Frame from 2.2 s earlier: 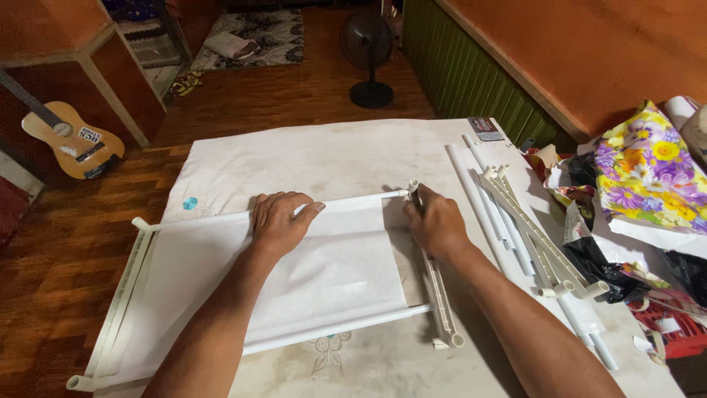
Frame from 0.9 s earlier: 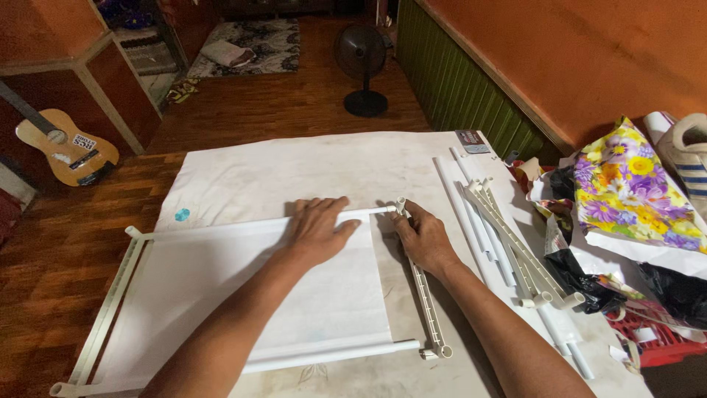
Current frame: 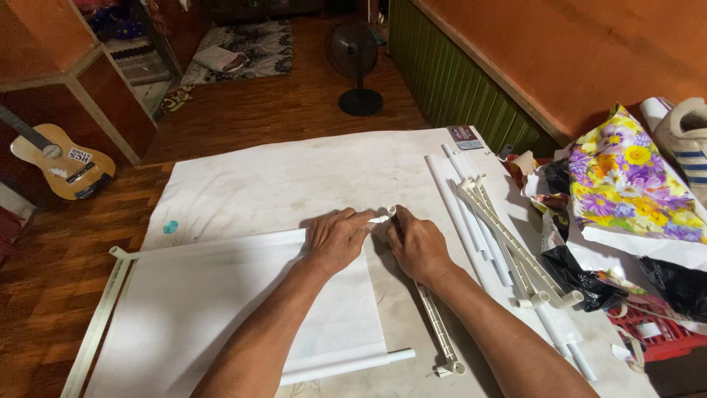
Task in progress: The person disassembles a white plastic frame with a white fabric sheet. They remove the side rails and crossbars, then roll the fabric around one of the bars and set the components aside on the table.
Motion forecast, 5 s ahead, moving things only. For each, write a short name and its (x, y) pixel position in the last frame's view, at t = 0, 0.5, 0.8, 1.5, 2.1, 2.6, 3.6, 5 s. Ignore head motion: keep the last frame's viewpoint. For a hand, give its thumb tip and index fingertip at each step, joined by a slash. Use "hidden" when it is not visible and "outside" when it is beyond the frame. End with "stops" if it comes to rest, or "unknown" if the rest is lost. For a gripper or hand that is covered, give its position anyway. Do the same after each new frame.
white fabric sheet with two rods: (243, 315) (238, 315) (240, 316) (231, 314) (239, 297) (272, 258) (306, 250) (334, 215)
cream plastic crossbar: (422, 290) (447, 276) (457, 272) (450, 275) stops
cream plastic crossbar: (94, 329) (94, 329) (94, 329) (94, 329) (110, 372) (154, 355) (252, 349) (370, 304)
left hand: (371, 228)/(372, 216) (371, 225)/(369, 215) (369, 225)/(366, 208) (365, 228)/(362, 222) (344, 252)/(344, 250) (340, 293)/(332, 286) (225, 259)/(205, 263) (279, 246)/(276, 261)
right hand: (390, 227)/(397, 221) (417, 209)/(432, 203) (424, 210)/(445, 191) (339, 375)/(343, 354) (362, 298)/(375, 297) (382, 259)/(391, 250) (341, 283)/(360, 283) (282, 349)/(307, 333)

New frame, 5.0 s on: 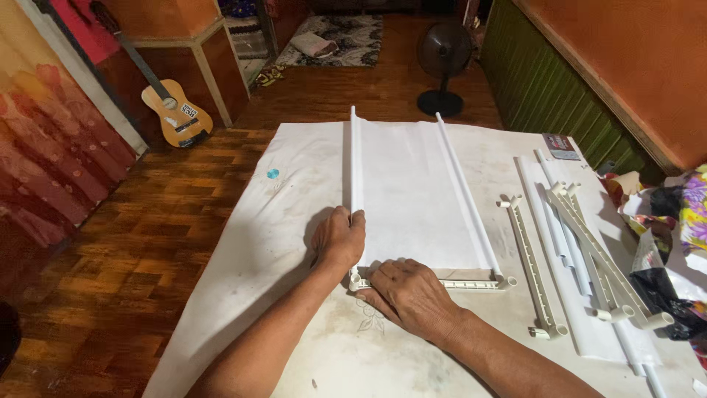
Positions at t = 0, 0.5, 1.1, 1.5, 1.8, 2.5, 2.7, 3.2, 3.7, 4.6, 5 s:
white fabric sheet with two rods: (414, 193) (417, 195) (419, 197) (416, 194) (419, 199) (431, 193) (420, 202) (425, 207) stops
cream plastic crossbar: (431, 284) (434, 287) (434, 293) (437, 288) (436, 303) (443, 316) (439, 309) (439, 320) (440, 311) (440, 324) (442, 325)
left hand: (360, 212)/(352, 226) (362, 215)/(353, 230) (364, 218)/(353, 230) (363, 213)/(356, 231) (353, 203)/(352, 226) (359, 202)/(362, 231) (358, 202)/(361, 233) (362, 202)/(361, 230) (361, 201)/(361, 229) (363, 202)/(363, 232) (364, 203)/(364, 236)
right hand: (358, 295)/(379, 289) (357, 297)/(378, 291) (354, 300)/(376, 292) (359, 304)/(380, 293) (353, 316)/(377, 307) (351, 323)/(378, 310) (352, 326)/(378, 311) (348, 325)/(381, 317) (349, 324)/(381, 317) (345, 328)/(373, 318) (347, 329)/(373, 310)

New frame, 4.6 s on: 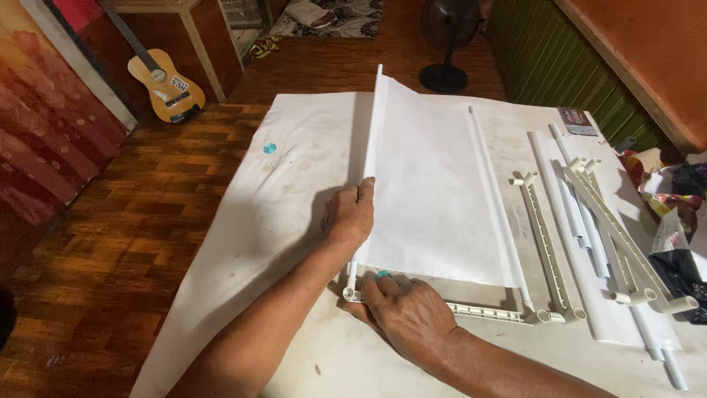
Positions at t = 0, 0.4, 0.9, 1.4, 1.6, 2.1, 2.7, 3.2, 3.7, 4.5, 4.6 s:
white fabric sheet with two rods: (435, 188) (436, 185) (415, 179) (424, 187) (418, 187) stops
cream plastic crossbar: (446, 306) (448, 307) (424, 338) (426, 334) (421, 333) (421, 333) (406, 328) (401, 337) stops
left hand: (369, 179)/(367, 211) (370, 180)/(369, 215) (360, 175)/(360, 203) (371, 200)/(356, 214) (371, 201)/(352, 213) (377, 199)/(360, 190) (520, 375)/(478, 334) (502, 355)/(473, 332) (508, 362)/(467, 344) stops
right hand: (349, 308)/(379, 299) (351, 310)/(378, 290) (328, 353)/(357, 333) (340, 362)/(355, 312) (413, 248)/(424, 239) (473, 224)/(493, 226) (465, 217)/(486, 218) (468, 207)/(473, 212) (465, 196)/(452, 212) (466, 202)/(459, 225) (468, 196)/(457, 215)

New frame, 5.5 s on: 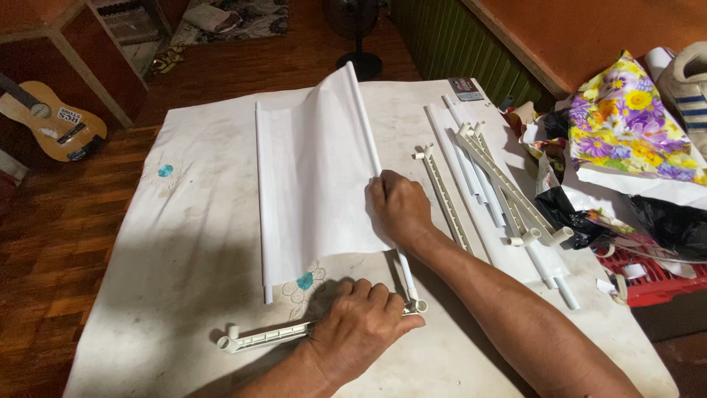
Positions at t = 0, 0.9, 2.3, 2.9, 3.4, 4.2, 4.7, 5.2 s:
white fabric sheet with two rods: (320, 177) (325, 175) (328, 176) (334, 167) stops
cream plastic crossbar: (323, 327) (325, 318) (328, 320) (326, 307) (323, 298) (308, 305) (303, 302) (304, 299)
left hand: (419, 330)/(385, 318) (417, 330)/(386, 315) (422, 328)/(390, 313) (418, 323)/(386, 308) (407, 324)/(380, 308) (415, 306)/(382, 296) (405, 300)/(377, 301) (403, 297)/(380, 301)
right hand: (375, 180)/(377, 195) (371, 184)/(373, 205) (381, 179)/(381, 194) (388, 170)/(380, 189) (384, 172)/(380, 191) (378, 177)/(370, 188) (375, 171)/(361, 187) (377, 171)/(372, 191)

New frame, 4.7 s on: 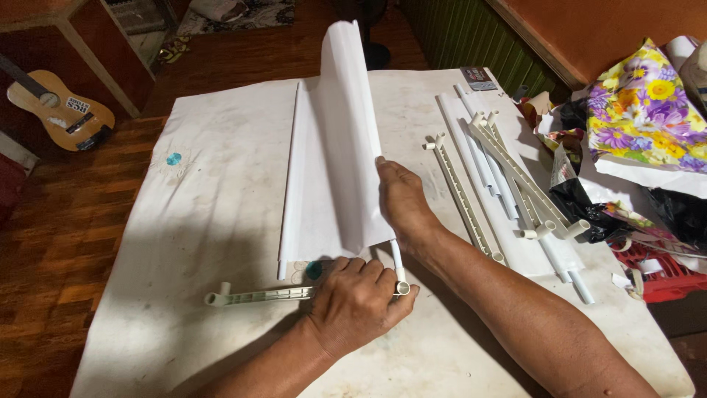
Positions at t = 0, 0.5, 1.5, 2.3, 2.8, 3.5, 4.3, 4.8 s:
white fabric sheet with two rods: (337, 155) (340, 154) (378, 154) (369, 149) (366, 152) (359, 148) (384, 133) (397, 155)
cream plastic crossbar: (307, 293) (310, 290) (276, 224) (256, 218) (254, 223) (249, 225) (228, 199) (217, 197)
left hand: (410, 292)/(382, 293) (409, 289)/(385, 292) (353, 268)/(351, 250) (323, 270)/(324, 251) (323, 269)/(319, 251) (320, 266)/(313, 256) (296, 246)/(294, 233) (280, 239)/(279, 232)
right hand: (381, 161)/(367, 177) (383, 161)/(378, 182) (383, 187)/(391, 209) (341, 255)/(333, 229) (356, 236)/(345, 213) (330, 189)/(287, 169) (332, 177)/(325, 164) (334, 199)/(326, 176)

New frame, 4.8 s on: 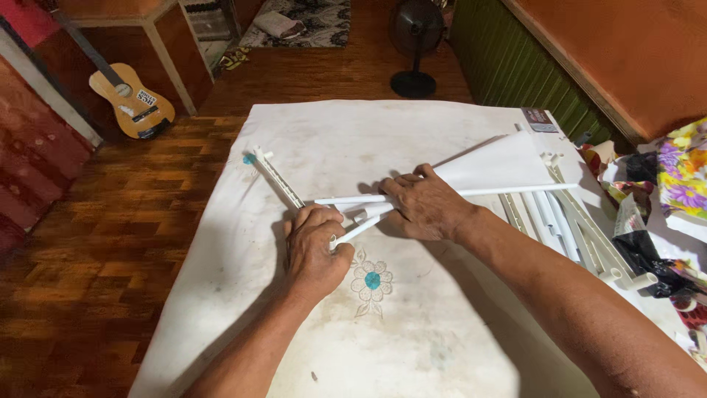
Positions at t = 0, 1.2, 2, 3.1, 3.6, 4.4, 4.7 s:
white fabric sheet with two rods: (464, 182) (470, 193) (498, 209) (502, 248) (509, 261) (523, 227) (559, 220)
cream plastic crossbar: (294, 199) (287, 203) (302, 197) (300, 182) (301, 182) (293, 190) (240, 177)
left hand: (344, 246)/(345, 241) (302, 210)/(294, 204) (311, 193)/(315, 204) (306, 185)/(318, 184) (307, 187)/(318, 181) (298, 185)/(307, 188) (249, 176)/(262, 176)
right hand: (396, 216)/(391, 193) (392, 227)/(381, 206) (393, 256)/(402, 230) (386, 273)/(408, 256) (387, 280)/(419, 283) (413, 251)/(430, 238) (473, 231)/(482, 222)

